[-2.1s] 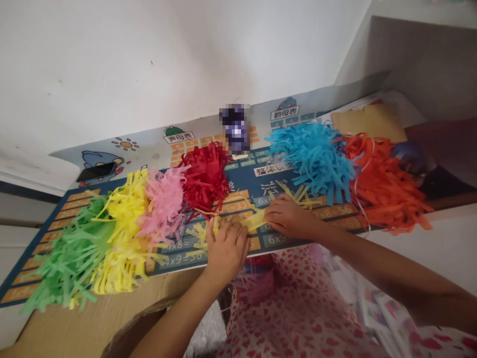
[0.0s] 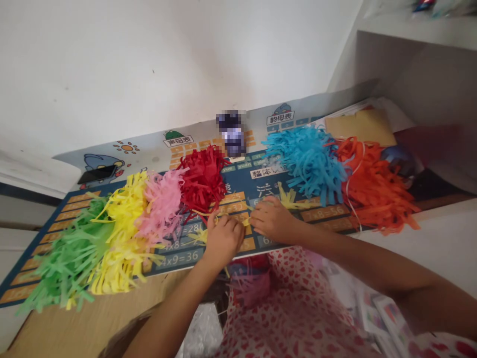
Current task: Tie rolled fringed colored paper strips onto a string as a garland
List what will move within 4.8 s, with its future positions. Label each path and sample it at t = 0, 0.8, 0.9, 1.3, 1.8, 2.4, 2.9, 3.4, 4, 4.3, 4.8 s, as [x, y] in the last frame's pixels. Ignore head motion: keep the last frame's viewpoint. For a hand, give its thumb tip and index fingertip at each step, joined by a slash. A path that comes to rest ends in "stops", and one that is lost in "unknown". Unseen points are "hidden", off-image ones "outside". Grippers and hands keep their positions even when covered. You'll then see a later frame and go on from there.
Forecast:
yellow fringed paper strip: [247, 222] [254, 227] [254, 227] [253, 228] [255, 227] [257, 230] [260, 228] [257, 227] [276, 280] [268, 274] [261, 259]
left hand: [243, 227]/[243, 230] [237, 233]/[235, 238] [237, 233]/[234, 239] [239, 235]/[243, 230] [249, 231]/[251, 231] [242, 237]/[242, 239] [247, 236]/[253, 230] [255, 232]/[257, 229] [258, 256]/[263, 258] [262, 256]/[266, 254] [248, 245]/[253, 242]
right hand: [256, 223]/[256, 223] [270, 219]/[274, 220] [270, 218]/[275, 220] [270, 218]/[271, 223] [262, 224]/[263, 223] [270, 223]/[273, 224] [269, 222]/[268, 225] [260, 228]/[266, 230] [262, 256]/[267, 261] [262, 252]/[263, 251] [258, 230]/[254, 232]

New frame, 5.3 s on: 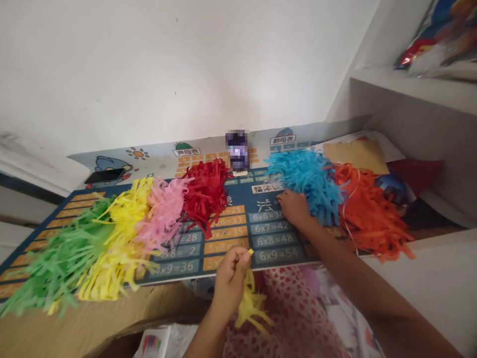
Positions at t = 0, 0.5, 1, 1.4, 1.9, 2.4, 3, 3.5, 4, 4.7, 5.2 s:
yellow fringed paper strip: [250, 301] [251, 299] [248, 298] [251, 299] [254, 293] [261, 284] [261, 298] [260, 302] [265, 278] [267, 290] [265, 293]
white string: [344, 207] [344, 207] [344, 207] [344, 207] [344, 207] [344, 207] [344, 207] [344, 207] [344, 207] [345, 204] [328, 225]
left hand: [248, 255]/[248, 262] [250, 253]/[251, 261] [250, 255]/[252, 262] [256, 261]/[260, 264] [259, 268]/[264, 268] [260, 273]/[264, 266] [268, 273]/[268, 271] [262, 261]/[257, 263] [264, 260]/[266, 260] [270, 261]/[263, 264] [267, 260]/[261, 261]
right hand: [280, 200]/[277, 201] [281, 209]/[276, 205] [262, 242]/[258, 242] [265, 259]/[265, 258] [267, 262]/[267, 265] [268, 266]/[270, 269] [272, 267]/[275, 270] [266, 261]/[264, 265] [271, 255]/[267, 256] [365, 159]/[362, 166] unknown

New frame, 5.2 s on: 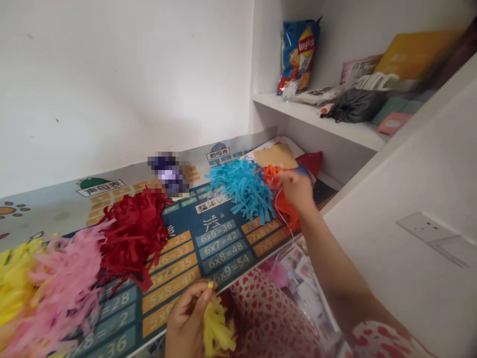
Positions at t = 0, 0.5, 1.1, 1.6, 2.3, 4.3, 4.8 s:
yellow fringed paper strip: [216, 324] [227, 343] [224, 339] [227, 333] [228, 332] [213, 345] [213, 345]
white string: [266, 222] [245, 265] [225, 278] [226, 274] [230, 286] [284, 209] [284, 209]
left hand: [212, 286]/[211, 288] [233, 303]/[232, 316] [208, 290]/[205, 287] [206, 290]/[203, 289] [209, 289]/[206, 289] outside unknown

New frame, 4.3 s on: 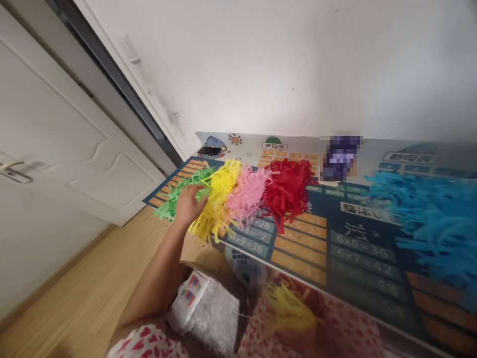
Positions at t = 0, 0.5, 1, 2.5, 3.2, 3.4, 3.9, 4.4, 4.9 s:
green fringed paper strip: [186, 191] [170, 164] [344, 252] [337, 253] [329, 255] [328, 252] [327, 253] [342, 257] [345, 250]
left hand: [207, 192]/[204, 189] [173, 146]/[182, 160] [321, 270]/[324, 270] [325, 274]/[336, 266] [309, 249]/[309, 248] [310, 241]/[304, 241] [311, 239]/[302, 238] [318, 254]/[317, 255] [315, 250]/[320, 250]

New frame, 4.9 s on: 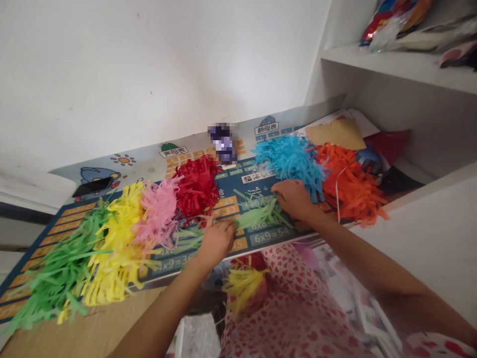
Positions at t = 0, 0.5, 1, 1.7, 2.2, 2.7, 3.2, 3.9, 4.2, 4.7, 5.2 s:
left hand: [233, 232]/[238, 229] [232, 231]/[238, 229] [231, 234]/[232, 235] [230, 227]/[228, 233] [240, 235]/[240, 228] [232, 229]/[234, 230] [232, 225]/[232, 229] [240, 231]/[239, 228] [240, 226]/[239, 227] [237, 224]/[238, 224] [233, 227]/[236, 229]
right hand: [281, 195]/[272, 194] [263, 216]/[258, 214] [262, 222]/[261, 225] [259, 217]/[264, 220] [259, 222]/[260, 225] [259, 221]/[261, 219] [259, 216]/[262, 217] [257, 218]/[259, 221] [253, 219]/[256, 219] [251, 218]/[254, 219] [258, 218]/[261, 220]

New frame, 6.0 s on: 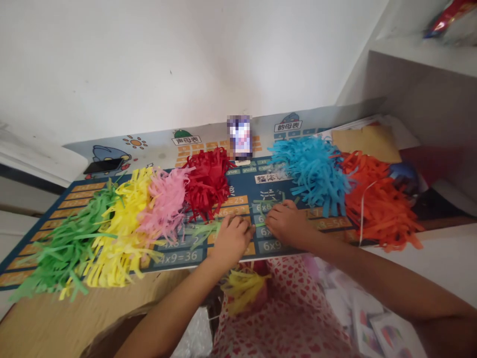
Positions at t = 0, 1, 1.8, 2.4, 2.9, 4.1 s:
green fringed paper strip: [259, 225] [279, 293] [250, 286] [248, 275] [255, 267] [258, 281]
left hand: [251, 236]/[256, 231] [258, 261]/[270, 258] [252, 259]/[255, 260] [245, 238]/[245, 244] [250, 237]/[248, 242] [257, 252]/[257, 255]
right hand: [268, 222]/[270, 226] [266, 265]/[266, 265] [256, 251]/[257, 254] [252, 202]/[252, 203] [255, 226]/[249, 228] [263, 237]/[255, 234]

